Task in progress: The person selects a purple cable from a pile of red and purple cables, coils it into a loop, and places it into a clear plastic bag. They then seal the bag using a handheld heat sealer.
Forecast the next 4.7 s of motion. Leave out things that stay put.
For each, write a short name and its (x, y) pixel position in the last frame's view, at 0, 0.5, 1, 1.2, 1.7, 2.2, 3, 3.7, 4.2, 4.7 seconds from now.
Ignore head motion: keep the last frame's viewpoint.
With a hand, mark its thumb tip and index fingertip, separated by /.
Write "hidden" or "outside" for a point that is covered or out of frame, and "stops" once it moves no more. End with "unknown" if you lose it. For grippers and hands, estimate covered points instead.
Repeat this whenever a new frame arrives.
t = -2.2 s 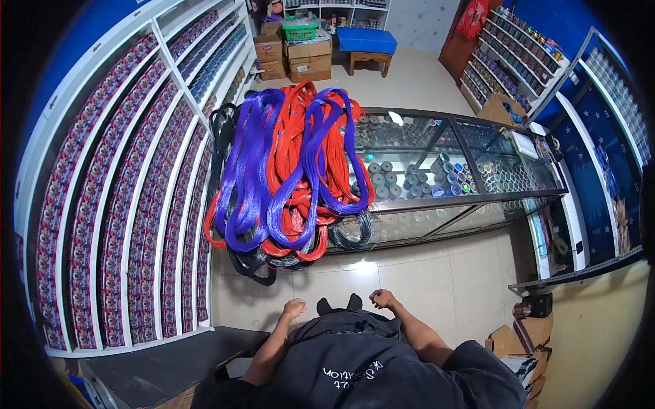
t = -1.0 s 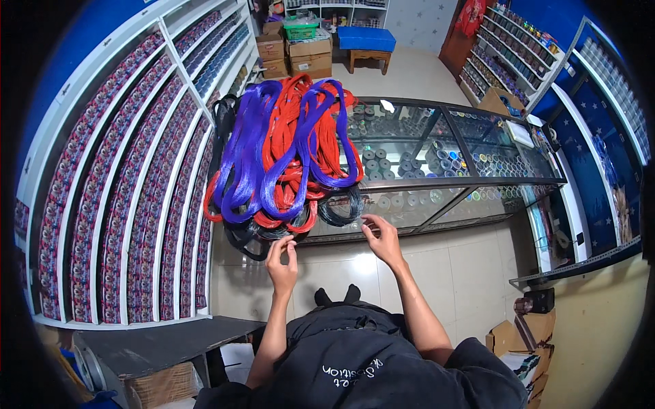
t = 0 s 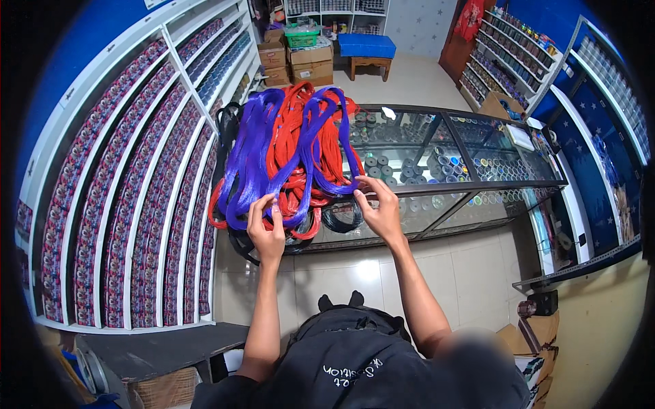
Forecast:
purple cable hank: (301, 155) (301, 155) (302, 152) (302, 155) (300, 155) (302, 156) (302, 156) (304, 151) (307, 148) (307, 129)
left hand: (274, 208)/(271, 197) (281, 175)/(279, 163) (293, 173)/(288, 161) (295, 172)/(289, 163) (288, 165)/(284, 160) (283, 154)/(281, 163) (271, 149)/(275, 151) (266, 140)/(271, 140) (269, 140)/(274, 137) (264, 129)/(268, 127)
right hand: (359, 192)/(359, 179) (336, 165)/(336, 155) (311, 160)/(316, 153) (306, 166)/(315, 158) (312, 160)/(319, 156) (322, 151)/(322, 147) (332, 136)/(330, 137) (343, 131)/(342, 127) (353, 132)/(355, 124) (350, 114)/(347, 111)

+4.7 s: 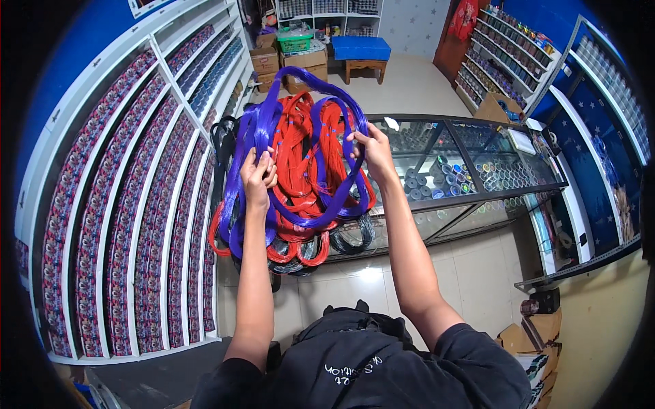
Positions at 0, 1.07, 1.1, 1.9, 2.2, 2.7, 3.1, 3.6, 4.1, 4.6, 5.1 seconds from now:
purple cable hank: (311, 150) (314, 177) (314, 178) (307, 179) (303, 178) (301, 187) (306, 190) (320, 199) (354, 201) (388, 193) (403, 196)
left hand: (265, 152)/(269, 150) (248, 142)/(249, 146) (247, 140)/(248, 144) (217, 120)/(212, 134) (199, 131)/(199, 144) (187, 158)/(189, 168) (191, 174)/(194, 178) (214, 189)/(209, 200) (247, 194)/(241, 210) (273, 189)/(270, 200) (293, 194)/(288, 208)
right hand: (357, 131)/(352, 128) (372, 165)/(371, 170) (372, 166)/(373, 172) (369, 202)/(368, 202) (378, 202)/(378, 202) (387, 205)/(388, 201) (396, 192)/(396, 190) (414, 190)/(412, 190) (439, 185)/(438, 187) (461, 178)/(459, 179) (470, 181)/(470, 182)

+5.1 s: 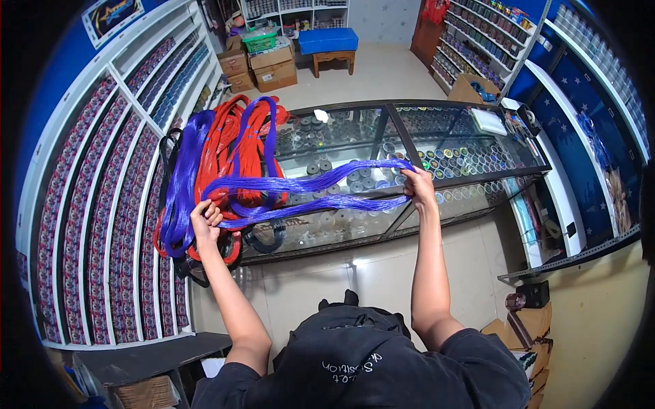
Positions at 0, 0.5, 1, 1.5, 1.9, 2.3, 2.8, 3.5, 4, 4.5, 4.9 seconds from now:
purple cable hank: (310, 192) (308, 198) (331, 186) (372, 182) (390, 181) (386, 184) (403, 180) (444, 175) (445, 172) (446, 172) (458, 170)
left hand: (207, 199)/(203, 211) (206, 198)/(203, 211) (224, 188)/(222, 202) (257, 181)/(257, 195) (279, 182)/(278, 196) (275, 185)/(273, 196) (296, 172)/(297, 187) (352, 167)/(355, 180) (356, 164)/(357, 177) (356, 159)/(357, 171) (375, 157)/(375, 168)
right hand: (402, 169)/(403, 171) (401, 180)/(400, 181) (421, 172)/(421, 173) (447, 171)/(446, 172) (459, 169)/(459, 170) (458, 172)/(457, 172) (469, 172)/(469, 173) (493, 167)/(493, 168) (496, 165)/(494, 165) (497, 170)/(496, 169) (503, 166)/(502, 166)

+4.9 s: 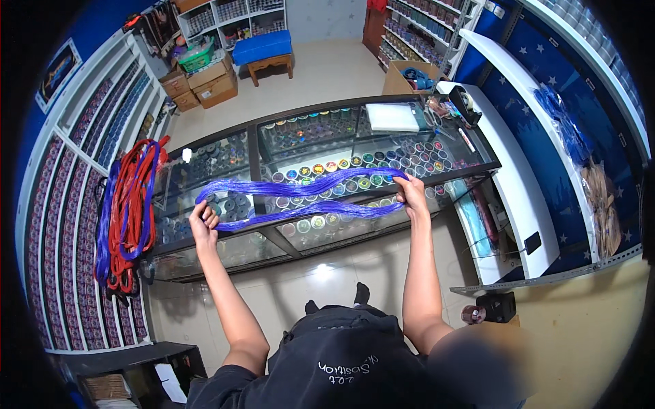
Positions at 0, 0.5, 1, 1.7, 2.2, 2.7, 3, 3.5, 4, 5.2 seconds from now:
purple cable hank: (304, 197) (334, 186) (336, 186) (347, 177) (376, 160) (388, 153) (388, 149) (384, 143) (372, 137) (374, 133)
left hand: (203, 200)/(201, 212) (225, 196)/(225, 206) (226, 197)/(227, 208) (239, 183)/(239, 194) (269, 165)/(270, 177) (285, 157)/(284, 169) (287, 149)/(288, 153) (283, 139)/(286, 141) (274, 132)/(274, 135) (286, 124)/(284, 126)
right hand: (395, 178)/(394, 177) (416, 166)/(414, 165) (415, 165)/(413, 163) (425, 162)/(424, 162) (442, 147)/(442, 147) (448, 139)/(447, 138) (449, 136)/(448, 135) (447, 137)/(445, 133) (441, 138)/(441, 135) (442, 129)/(440, 124)

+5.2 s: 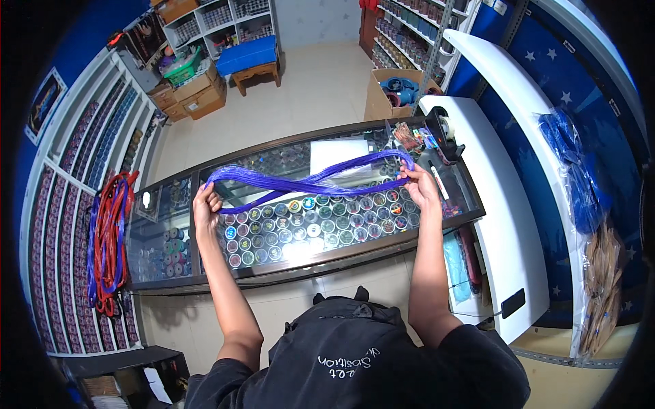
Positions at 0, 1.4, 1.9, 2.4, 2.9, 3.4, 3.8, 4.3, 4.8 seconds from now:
purple cable hank: (307, 186) (313, 186) (317, 191) (318, 186) (317, 182) (310, 177) (303, 173) (299, 166) (296, 169)
left hand: (210, 182)/(209, 184) (226, 182)/(223, 183) (237, 182)/(237, 178) (233, 168)/(236, 163) (234, 162)/(236, 158) (234, 161)/(237, 156) (240, 155)/(243, 151) (247, 152)/(251, 148) (255, 148)/(261, 144)
right hand: (406, 169)/(404, 162) (397, 162)/(391, 163) (394, 159)/(399, 156) (383, 160)/(384, 143) (374, 156)/(375, 143) (358, 154)/(358, 146) (348, 159)/(343, 152) (334, 162)/(332, 160) (323, 170)/(322, 168)

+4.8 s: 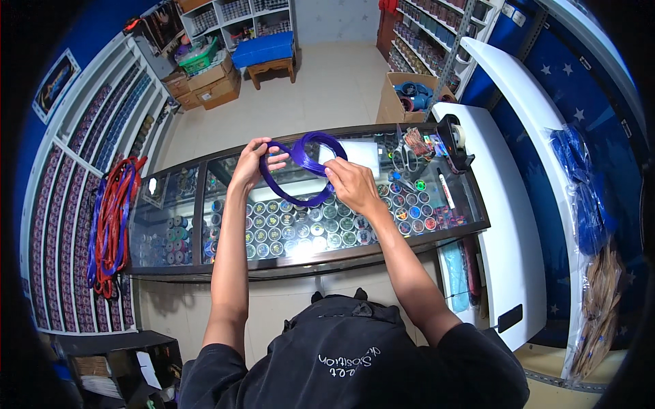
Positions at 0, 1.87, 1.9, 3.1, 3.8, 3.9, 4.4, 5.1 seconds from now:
purple cable hank: (303, 167) (303, 168) (303, 168) (304, 178) (327, 209) (331, 211) stops
left hand: (264, 143)/(270, 140) (273, 149)/(267, 156) (274, 148)/(266, 155) (271, 170)/(268, 170) (297, 200)/(295, 193) (300, 204)/(296, 191) (307, 211)/(301, 194) (302, 216)/(300, 191)
right hand: (330, 170)/(329, 168) (328, 198)/(330, 192) (331, 197)/(333, 193) (341, 169)/(339, 175) (368, 190)/(361, 196) (369, 195)/(365, 195) (369, 202)/(370, 194) (365, 205)/(367, 189)

